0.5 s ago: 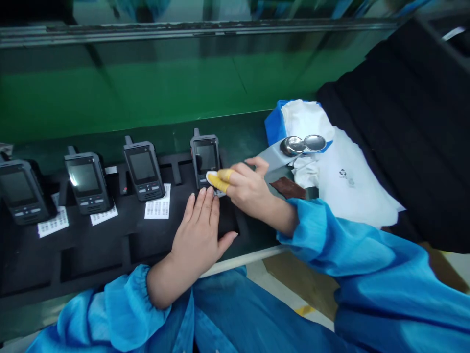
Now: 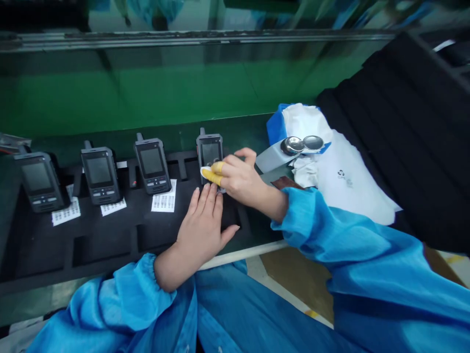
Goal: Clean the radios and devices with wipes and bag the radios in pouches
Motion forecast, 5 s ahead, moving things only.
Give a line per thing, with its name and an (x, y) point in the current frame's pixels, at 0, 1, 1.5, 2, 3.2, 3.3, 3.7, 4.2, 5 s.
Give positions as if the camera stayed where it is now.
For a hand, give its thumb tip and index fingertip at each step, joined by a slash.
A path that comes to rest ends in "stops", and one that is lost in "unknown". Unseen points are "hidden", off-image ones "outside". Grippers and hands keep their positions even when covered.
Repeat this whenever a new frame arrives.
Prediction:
small white wipe: (205, 172) (142, 157) (136, 155) (165, 189) (106, 194) (98, 184) (99, 194) (118, 163) (101, 153)
left hand: (236, 223)/(220, 192) (177, 220)/(168, 202) (176, 219)/(168, 203) (176, 219)/(168, 201) (131, 228)/(121, 208) (131, 227)/(122, 209) (131, 227)/(122, 208) (130, 226)/(124, 207) (131, 225)/(124, 203)
right hand: (212, 174)/(204, 174) (150, 161)/(147, 166) (145, 160)/(146, 163) (173, 190)/(171, 193) (108, 195)/(113, 194) (100, 186)/(108, 185) (101, 195)/(109, 196) (124, 171)/(127, 172) (112, 152)/(107, 157)

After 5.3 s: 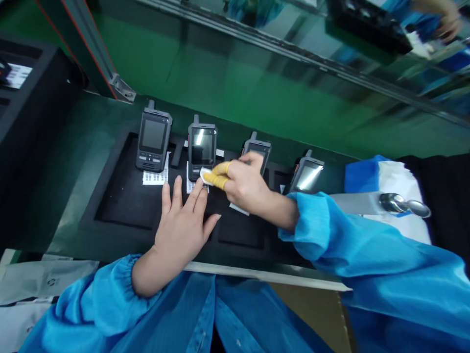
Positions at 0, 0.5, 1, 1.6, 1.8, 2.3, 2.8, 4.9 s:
small white wipe: (205, 176) (191, 182) (157, 135) (143, 152) (148, 118) (162, 123) (161, 120) (327, 240)
left hand: (216, 212)/(208, 188) (207, 212)/(203, 196) (170, 194)/(164, 186) stops
right hand: (217, 176)/(205, 177) (202, 182)/(193, 185) (162, 142)/(163, 150) (147, 149)/(153, 157) (152, 131)/(158, 142) (165, 126)/(163, 136) (172, 133)/(164, 138) outside

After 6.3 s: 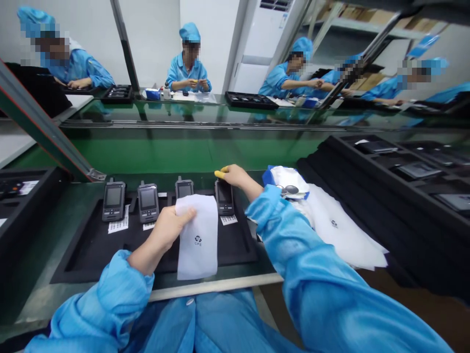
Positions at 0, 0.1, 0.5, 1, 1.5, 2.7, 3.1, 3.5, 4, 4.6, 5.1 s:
black handheld radio: (225, 196) (224, 196) (241, 170) (212, 180) (213, 192) hidden hidden hidden hidden hidden hidden
black handheld radio: (184, 189) (184, 189) (184, 189) (184, 189) (184, 189) (184, 189) (184, 189) (184, 189) (187, 188) (202, 154) (203, 170)
white pouch with recycling logo: (198, 236) (196, 236) (193, 236) (195, 237) (210, 231) (238, 214) (228, 220) stops
white pouch with recycling logo: hidden hidden hidden hidden hidden (328, 224) (340, 220) (239, 188) (180, 226) (183, 224) (188, 227)
left hand: (202, 209)/(197, 210) (201, 209)/(196, 211) (205, 217)/(200, 213) (202, 212)/(195, 215) (212, 197)/(209, 207) (220, 177)/(230, 179) (217, 179)/(212, 168) (256, 188)/(246, 184) (177, 199)/(174, 200) (184, 202)/(176, 201) (193, 200)/(184, 205)
right hand: (214, 175)/(219, 176) (214, 177)/(218, 180) (246, 141)/(241, 144) (217, 143)/(215, 153) (202, 163)/(204, 170) (330, 195)/(333, 197) (350, 201)/(361, 205) (248, 190)/(248, 192) (185, 172)/(187, 174) (210, 121)/(205, 127) (214, 133)/(208, 140)

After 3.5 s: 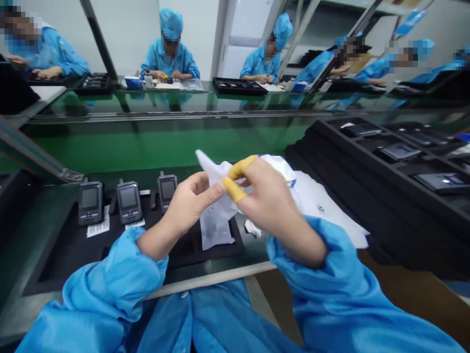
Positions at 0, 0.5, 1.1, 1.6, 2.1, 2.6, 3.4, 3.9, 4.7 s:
black handheld radio: (167, 190) (169, 185) (172, 149) (171, 167) (172, 165) (182, 159) (178, 195) hidden hidden
white pouch with recycling logo: (217, 183) (162, 226) (164, 225) (168, 228) (174, 228) (177, 223) (178, 199) (171, 205) (168, 215)
white pouch with recycling logo: hidden hidden hidden hidden hidden hidden hidden (314, 204) (266, 171)
left hand: (227, 184)/(224, 178) (153, 199)/(153, 199) (160, 202)/(154, 201) (168, 200)/(161, 205) (168, 198)/(168, 199) (171, 199)/(169, 197) (160, 181)/(173, 192) (157, 167)/(163, 174) (196, 191)/(190, 185)
right hand: (225, 184)/(225, 186) (165, 169)/(169, 170) (179, 110)/(175, 117) (182, 124)/(177, 133) (173, 119)/(179, 132) (185, 116)/(185, 126) (170, 163)/(177, 165) (316, 163)/(318, 158) (277, 172)/(280, 173)

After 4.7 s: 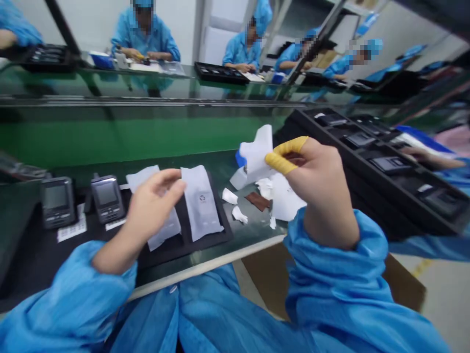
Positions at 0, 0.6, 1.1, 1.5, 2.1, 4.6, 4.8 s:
black handheld radio: (107, 198) (107, 198) (109, 196) (37, 136) (19, 157) hidden hidden
white pouch with recycling logo: (255, 157) (106, 235) (96, 240) (85, 243) (90, 244) (96, 223) (96, 223)
white pouch with recycling logo: hidden hidden hidden hidden hidden (297, 160) (180, 151)
left hand: (185, 180)/(178, 174) (78, 209)/(85, 210) (63, 215)/(70, 215) (76, 222)/(69, 213) (92, 224)/(87, 213) (153, 175)/(144, 164) (169, 184)/(169, 166)
right hand: (266, 158)/(268, 159) (116, 167)/(119, 166) (88, 180)/(99, 182) (59, 72)/(65, 88) (43, 69)/(58, 93) (290, 150)/(293, 152) (191, 165)/(198, 167)

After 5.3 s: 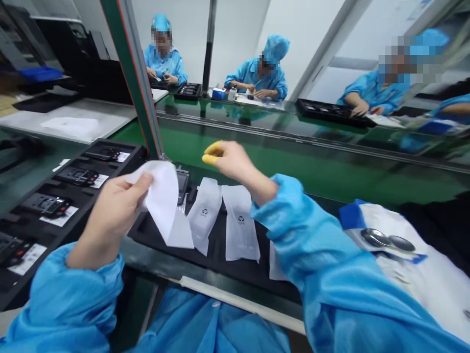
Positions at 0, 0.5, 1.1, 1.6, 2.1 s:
black handheld radio: (181, 184) (183, 184) (181, 141) (195, 155) (198, 161)
white pouch with recycling logo: (166, 201) (155, 212) (174, 211) (187, 220) (177, 215)
left hand: (156, 175)/(154, 188) (155, 194)/(154, 194) (182, 197)/(174, 192) (183, 206)/(180, 199) (177, 185)/(173, 195)
right hand: (205, 161)/(204, 159) (176, 165)/(179, 168) (214, 72)/(206, 92) (223, 95)/(212, 109) (215, 103)/(211, 120)

